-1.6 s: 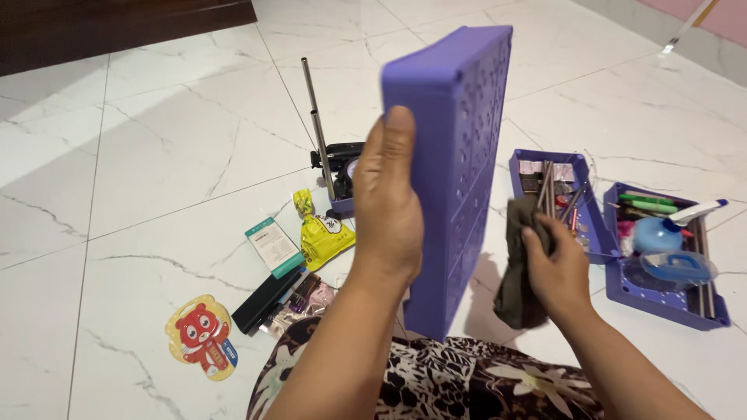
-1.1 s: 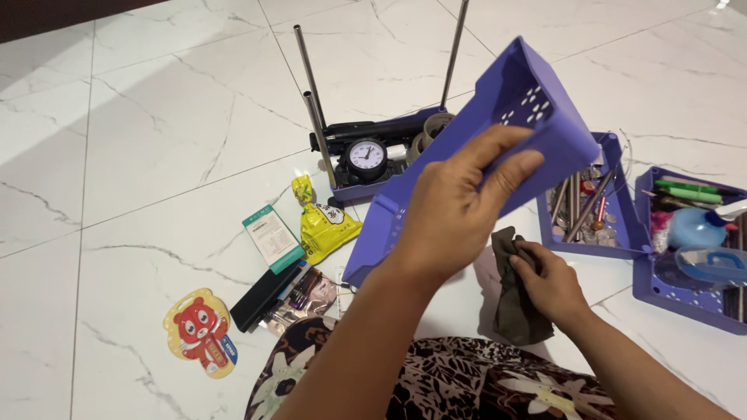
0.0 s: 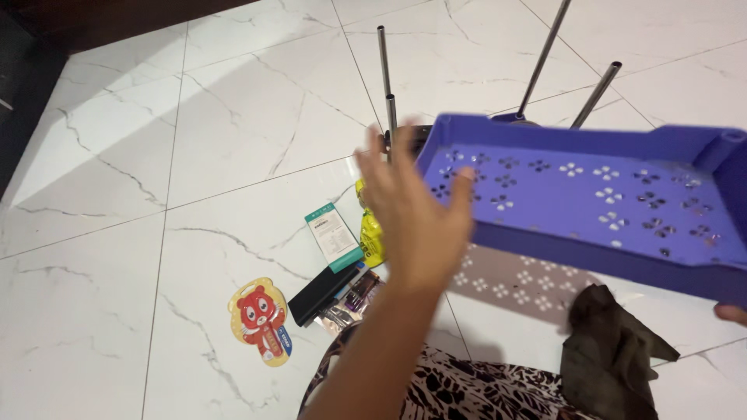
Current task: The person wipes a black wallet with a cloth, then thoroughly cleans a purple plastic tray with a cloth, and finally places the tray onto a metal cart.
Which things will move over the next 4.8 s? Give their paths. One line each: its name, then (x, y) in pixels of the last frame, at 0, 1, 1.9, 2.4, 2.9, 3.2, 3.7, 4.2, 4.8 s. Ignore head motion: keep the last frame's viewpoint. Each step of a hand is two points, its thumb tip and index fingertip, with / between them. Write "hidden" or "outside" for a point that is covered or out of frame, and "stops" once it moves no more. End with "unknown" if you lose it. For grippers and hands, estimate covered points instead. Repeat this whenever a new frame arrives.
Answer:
empty purple perforated tray: (584, 201) (502, 34) (494, 58) (497, 59) (499, 54) (502, 51) (505, 50) (490, 25) (488, 20)
left hand: (470, 172)/(411, 123) (363, 26)/(374, 41) (372, 49)/(373, 57) (380, 53)/(379, 60) (380, 51)/(386, 55) (383, 56)/(384, 56) (382, 54)/(389, 66) (378, 42)/(384, 62) (383, 43)/(379, 63)
right hand: (669, 234)/(646, 220) outside/(629, 24) (635, 36)/(616, 32) (625, 20)/(609, 33) (621, 14)/(603, 21) (620, 7)/(609, 24) (628, 2)/(612, 21) (627, 8)/(596, 37) (634, 3)/(602, 41)

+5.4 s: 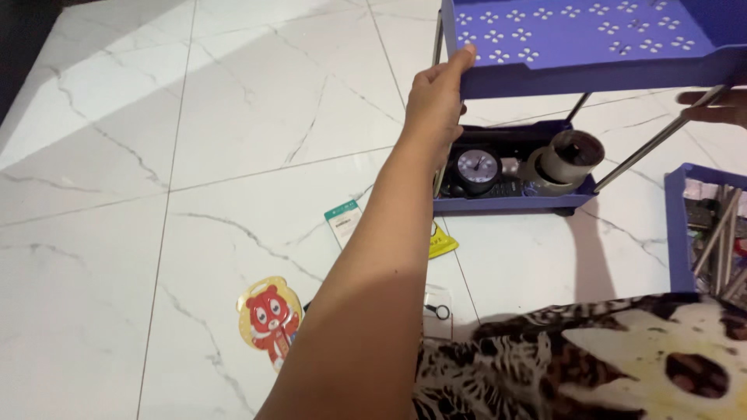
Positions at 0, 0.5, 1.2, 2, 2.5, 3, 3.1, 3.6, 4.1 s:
empty purple perforated tray: (589, 37) (589, 34) (580, 36) (638, 34) (629, 28) (632, 32) (627, 39) (628, 40) (583, 13)
left hand: (472, 50)/(454, 71) (463, 53)/(457, 71) (420, 68)/(437, 76) (465, 100)/(475, 92) (463, 103)/(474, 95) (468, 104)/(465, 91) (466, 104)/(462, 89) (484, 102)/(466, 94) (517, 109)/(456, 76)
right hand: (737, 68)/(703, 88) outside/(726, 51) outside (494, 70)/(515, 49) (487, 69)/(486, 55) (481, 67)/(475, 57) (476, 74)/(474, 64) outside (731, 24)/outside

